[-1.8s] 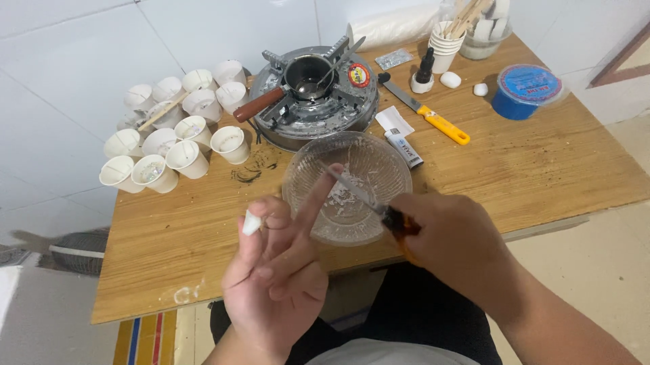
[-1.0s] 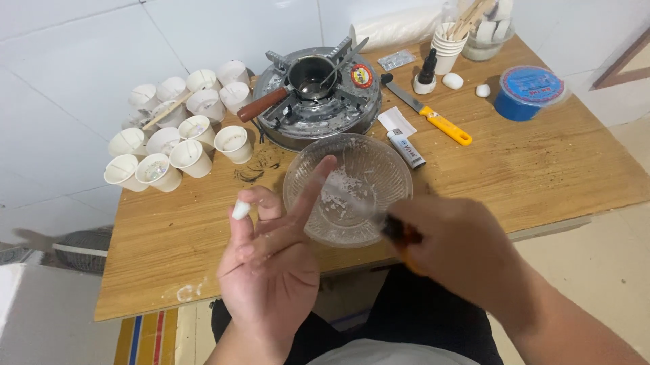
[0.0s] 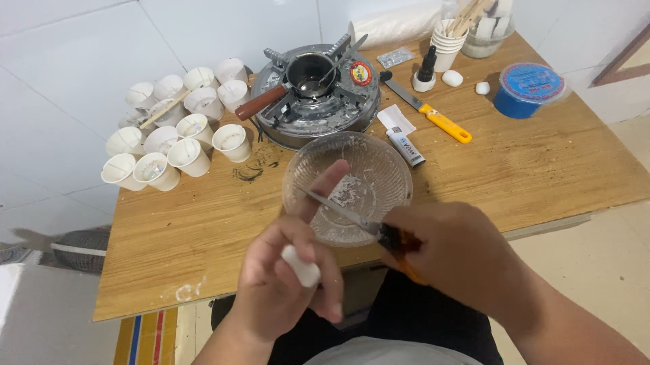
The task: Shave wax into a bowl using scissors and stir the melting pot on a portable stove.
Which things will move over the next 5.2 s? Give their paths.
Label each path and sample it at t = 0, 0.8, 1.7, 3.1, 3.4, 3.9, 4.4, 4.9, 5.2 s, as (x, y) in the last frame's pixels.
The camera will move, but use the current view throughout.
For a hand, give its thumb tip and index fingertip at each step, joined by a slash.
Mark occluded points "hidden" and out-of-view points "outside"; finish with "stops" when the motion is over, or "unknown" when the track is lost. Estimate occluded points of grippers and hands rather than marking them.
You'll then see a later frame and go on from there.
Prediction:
orange-handled scissors: (378, 231) (401, 195) (399, 208) (413, 195) (422, 193) (426, 209) (420, 203) (426, 196) (401, 221)
small white wax piece: (301, 266) (252, 237) hidden (382, 251) (371, 247) (355, 240) (346, 219) (329, 211) (389, 273)
left hand: (285, 259)/(312, 263) (242, 231)/(257, 236) (319, 241)/(341, 181) (374, 256)/(374, 246) (328, 224)/(328, 208) (348, 249)/(359, 241) (339, 232)/(349, 219) (332, 222)/(326, 149) (387, 272)/(393, 247)
right hand: (385, 249)/(402, 239) (403, 212)/(425, 205) (409, 220)/(408, 205) (434, 210)/(444, 200) (432, 215)/(444, 201) (480, 190)/(429, 262) (473, 176)/(425, 251) (459, 186)/(422, 244) (406, 256)/(404, 260)

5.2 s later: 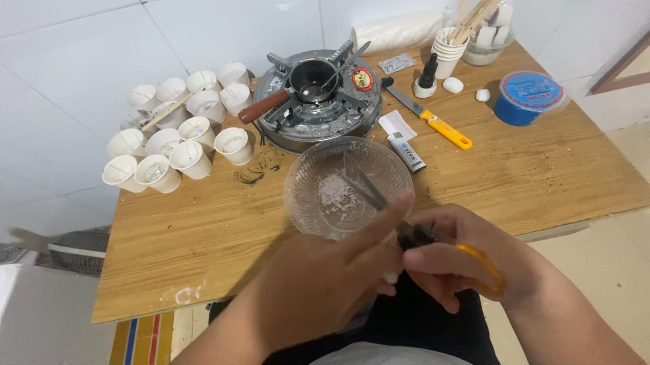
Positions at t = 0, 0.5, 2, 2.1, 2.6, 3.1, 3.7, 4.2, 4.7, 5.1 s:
orange-handled scissors: (401, 226) (405, 227) (410, 198) (401, 202) (403, 196) (395, 206) (413, 197) (462, 167) (441, 160) (442, 161)
small white wax piece: (390, 277) (362, 253) (330, 213) (366, 242) (371, 246) (366, 251) (349, 227) (268, 143) (291, 148) (302, 163)
left hand: (388, 276)/(395, 251) (359, 261)/(363, 260) (327, 223)/(327, 147) (364, 247)/(370, 245) (367, 253)/(369, 244) (366, 251)/(373, 239) (346, 230)/(355, 222) (276, 146)/(276, 135) (290, 155)/(292, 141) (301, 165)/(301, 156)
right hand: (407, 260)/(405, 264) (391, 249)/(406, 259) (425, 219)/(433, 198) (424, 227)/(419, 196) (414, 218)/(431, 213) (400, 221)/(401, 238) (431, 205)/(407, 231) (451, 195)/(468, 173) (436, 157)/(446, 153) (313, 180)/(305, 155)

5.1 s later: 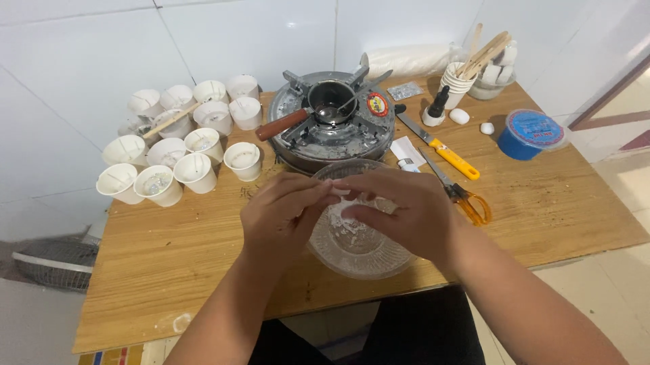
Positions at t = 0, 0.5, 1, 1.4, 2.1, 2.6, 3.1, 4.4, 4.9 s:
small white wax piece: (340, 192) (467, 123) hidden hidden (464, 135) (464, 135) (464, 135) (464, 135) hidden
small metal pot with wooden handle: (332, 102) (332, 102) (332, 102) (332, 102) (333, 98) (341, 98) (334, 109) (327, 114) (337, 126)
long metal spoon: (362, 92) (362, 92) (362, 92) (362, 92) (359, 82) (369, 86) (401, 104) (370, 181) (390, 163)
left hand: (330, 191)/(332, 183) (332, 198)/(310, 147) (331, 199)/(306, 140) (285, 129)/(253, 77) (289, 128)/(279, 114) (292, 131)/(278, 115) (270, 137)/(272, 122) (266, 141)/(267, 126) (278, 151)/(279, 130)
right hand: (343, 208)/(337, 182) (473, 125)/(472, 117) (458, 121)/(470, 127) (396, 75)/(392, 75) (383, 76)/(375, 72) (401, 85)/(388, 85) (430, 68)/(420, 82) (372, 164)/(389, 176) (400, 132)/(406, 143)

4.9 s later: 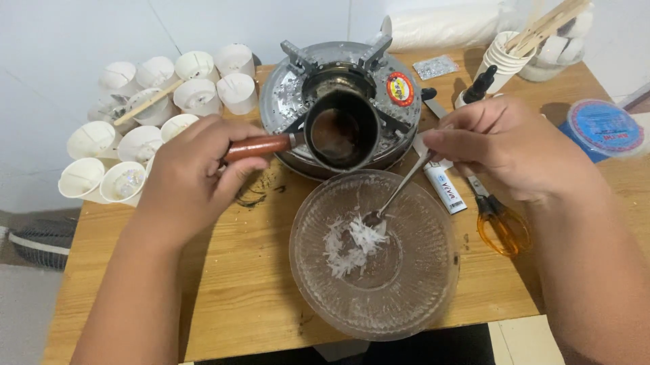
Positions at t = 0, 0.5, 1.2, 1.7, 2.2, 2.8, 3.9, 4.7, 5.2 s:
small metal pot with wooden handle: (341, 131) (350, 145) (346, 136) (345, 134) (342, 128) stops
long metal spoon: (408, 178) (418, 117) (405, 141) (405, 132) (400, 142) (403, 134) (399, 132) (407, 115) (395, 146)
left hand: (263, 164)/(265, 135) (271, 170)/(272, 148) (266, 164)/(269, 141) (266, 157)/(265, 139) (260, 150)/(264, 136) stops
right hand: (425, 140)/(432, 156) (458, 86)/(458, 114) (445, 146)/(457, 132) (448, 131)/(458, 128) (431, 140)/(440, 135) (446, 129)/(453, 127) (423, 127)/(420, 131) (453, 103)/(455, 110) (436, 164)/(425, 147)

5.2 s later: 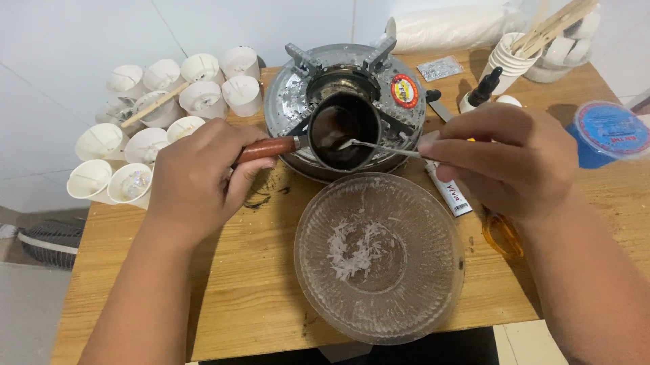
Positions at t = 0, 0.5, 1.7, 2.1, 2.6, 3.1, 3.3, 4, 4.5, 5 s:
long metal spoon: (398, 151) (408, 138) (407, 129) (406, 129) (402, 138) (400, 144) (394, 122) (414, 117) (406, 134) (409, 130)
right hand: (439, 168)/(428, 151) (464, 136)/(457, 132) (456, 120)/(458, 123) (455, 125)/(456, 123) (438, 131)/(435, 134) (429, 138)/(427, 140) (425, 132)/(421, 121) (446, 118)/(442, 120) (436, 127)/(433, 137) (446, 124)/(447, 128)

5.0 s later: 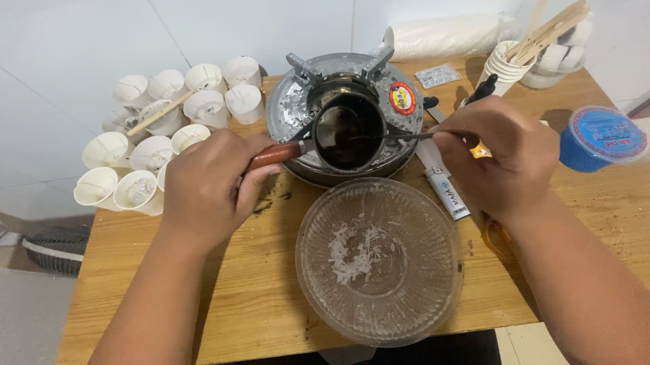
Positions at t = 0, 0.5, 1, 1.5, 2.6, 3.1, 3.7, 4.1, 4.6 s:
small metal pot with wooden handle: (348, 133) (341, 126) (343, 128) (343, 130) (333, 118) stops
long metal spoon: (406, 137) (396, 141) (397, 141) (410, 124) (381, 211) (376, 218) (393, 193) (371, 194) (372, 202)
clear plastic bowl: (379, 262) (379, 262) (379, 262) (379, 262) (379, 262) (379, 262) (379, 262) (379, 262) (367, 267)
left hand: (272, 160)/(271, 145) (267, 157)/(264, 142) (271, 158)/(268, 143) (271, 160)/(265, 143) (263, 152)/(257, 142) stops
right hand: (442, 131)/(443, 134) (427, 141)/(425, 144) (426, 139)/(424, 139) (464, 127)/(455, 120) (400, 191)/(406, 197) (392, 202)/(395, 205) (403, 161)/(417, 175) (380, 174)/(387, 183) (382, 183)/(408, 193)

